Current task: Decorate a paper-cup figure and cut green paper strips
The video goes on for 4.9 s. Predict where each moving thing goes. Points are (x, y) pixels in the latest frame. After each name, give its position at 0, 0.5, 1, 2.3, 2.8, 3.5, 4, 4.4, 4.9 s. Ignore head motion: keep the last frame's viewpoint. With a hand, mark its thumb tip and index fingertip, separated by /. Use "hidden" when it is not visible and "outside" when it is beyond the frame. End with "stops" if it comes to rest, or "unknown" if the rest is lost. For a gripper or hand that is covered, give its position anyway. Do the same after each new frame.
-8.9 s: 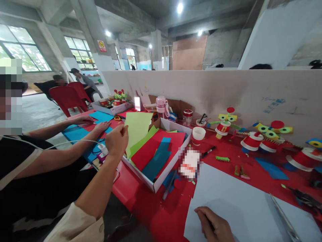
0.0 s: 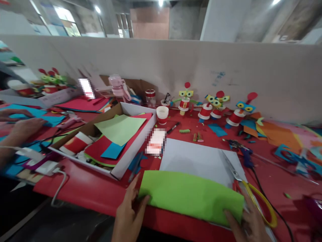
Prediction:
bright green paper sheet: (191, 196) (185, 192) (185, 196) (186, 198) (183, 198) (176, 187) (174, 186) (169, 189) (168, 189)
left hand: (146, 194)/(139, 175) (149, 195)/(148, 181) (148, 196)/(150, 186) (146, 197)/(148, 190) (143, 197)/(140, 198) (140, 182)/(136, 179) (186, 195)/(192, 190) (198, 196)/(200, 183) (200, 197)/(201, 183)
right hand: (230, 211)/(243, 190) (225, 210)/(219, 198) (224, 210)/(219, 198) (221, 205)/(216, 191) (219, 206)/(213, 191) (212, 200)/(207, 187) unknown

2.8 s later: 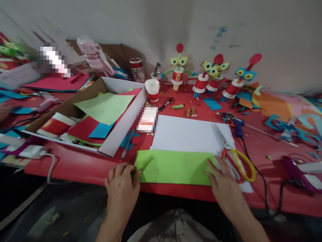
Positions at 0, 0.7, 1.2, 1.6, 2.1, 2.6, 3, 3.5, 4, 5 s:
bright green paper sheet: (176, 167) (169, 159) (167, 158) (162, 161) (162, 161) (172, 162) (171, 163) (173, 164) (172, 147) (169, 128)
left hand: (138, 170)/(136, 171) (133, 158)/(129, 155) (179, 165)/(185, 160) (190, 165)/(193, 154) (192, 166)/(194, 154) (148, 168)/(144, 152) (136, 167)/(131, 164) (133, 170)/(128, 159) (143, 162)/(142, 151) (156, 159)/(150, 152)
right hand: (209, 171)/(204, 160) (203, 167)/(199, 157) unknown

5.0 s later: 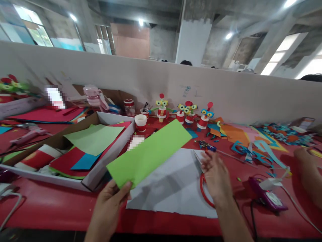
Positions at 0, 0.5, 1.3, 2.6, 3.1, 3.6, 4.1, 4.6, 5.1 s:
bright green paper sheet: (151, 154) (182, 159) (155, 145) (128, 131) (127, 132) (130, 131) (132, 130) stops
red and yellow handled scissors: (203, 176) (203, 176) (202, 170) (167, 157) (166, 156) (166, 156) (165, 154) (167, 152) (167, 152)
left hand: (138, 183)/(133, 179) (152, 166)/(152, 160) (155, 141)/(153, 138) (127, 127)/(119, 126) (125, 127)/(118, 126) (129, 127)/(121, 125) (132, 127)/(123, 125) stops
right hand: (208, 154)/(204, 154) (179, 164)/(178, 157) (206, 182)/(204, 175) (185, 160)/(167, 163) unknown

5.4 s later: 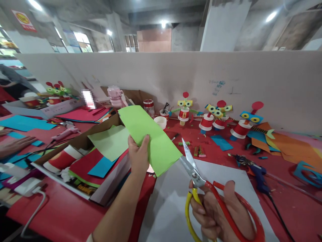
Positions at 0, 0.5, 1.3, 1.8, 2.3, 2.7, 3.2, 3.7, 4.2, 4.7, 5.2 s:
bright green paper sheet: (150, 136) (148, 137) (152, 141) (152, 139) (151, 139) (152, 137) (155, 136) (162, 139) (163, 140) (168, 146) (172, 151)
red and yellow handled scissors: (198, 179) (198, 182) (198, 181) (198, 182) (197, 182) (192, 185) (192, 184) (194, 181) (200, 180) (203, 178) (200, 178)
left hand: (149, 135)/(141, 132) (147, 135)/(139, 132) (152, 139)/(142, 133) (154, 141)/(142, 131) (153, 141)/(142, 130) (150, 137)/(147, 136) (153, 137)/(148, 135) (161, 140)/(154, 134) (163, 141)/(155, 134) (167, 144)/(159, 136) (159, 140)/(164, 139)
right hand: (229, 179)/(196, 195) (230, 180)/(195, 193) (227, 183)/(198, 200) (226, 183)/(195, 195) (220, 183)/(196, 193) (211, 188)/(193, 201) (216, 187)/(191, 199) (217, 183)/(194, 203) (226, 184)/(205, 212) (230, 185)/(203, 207) (224, 185)/(202, 207)

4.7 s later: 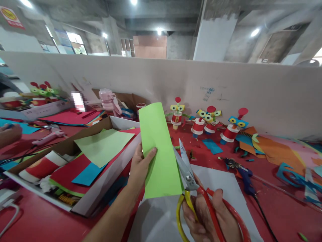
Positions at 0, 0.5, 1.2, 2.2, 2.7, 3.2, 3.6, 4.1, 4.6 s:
bright green paper sheet: (159, 151) (163, 155) (162, 165) (162, 182) (166, 181) (165, 181) (161, 181) stops
left hand: (157, 149)/(151, 140) (150, 145)/(155, 143) (158, 150)/(156, 147) (158, 151)/(158, 151) (162, 156)/(162, 155) (160, 160)/(160, 157) (161, 153)/(162, 154) (163, 157)/(163, 157) (162, 158)/(162, 155)
right hand: (217, 188)/(191, 212) (211, 188)/(190, 212) (208, 186)/(188, 208) unknown

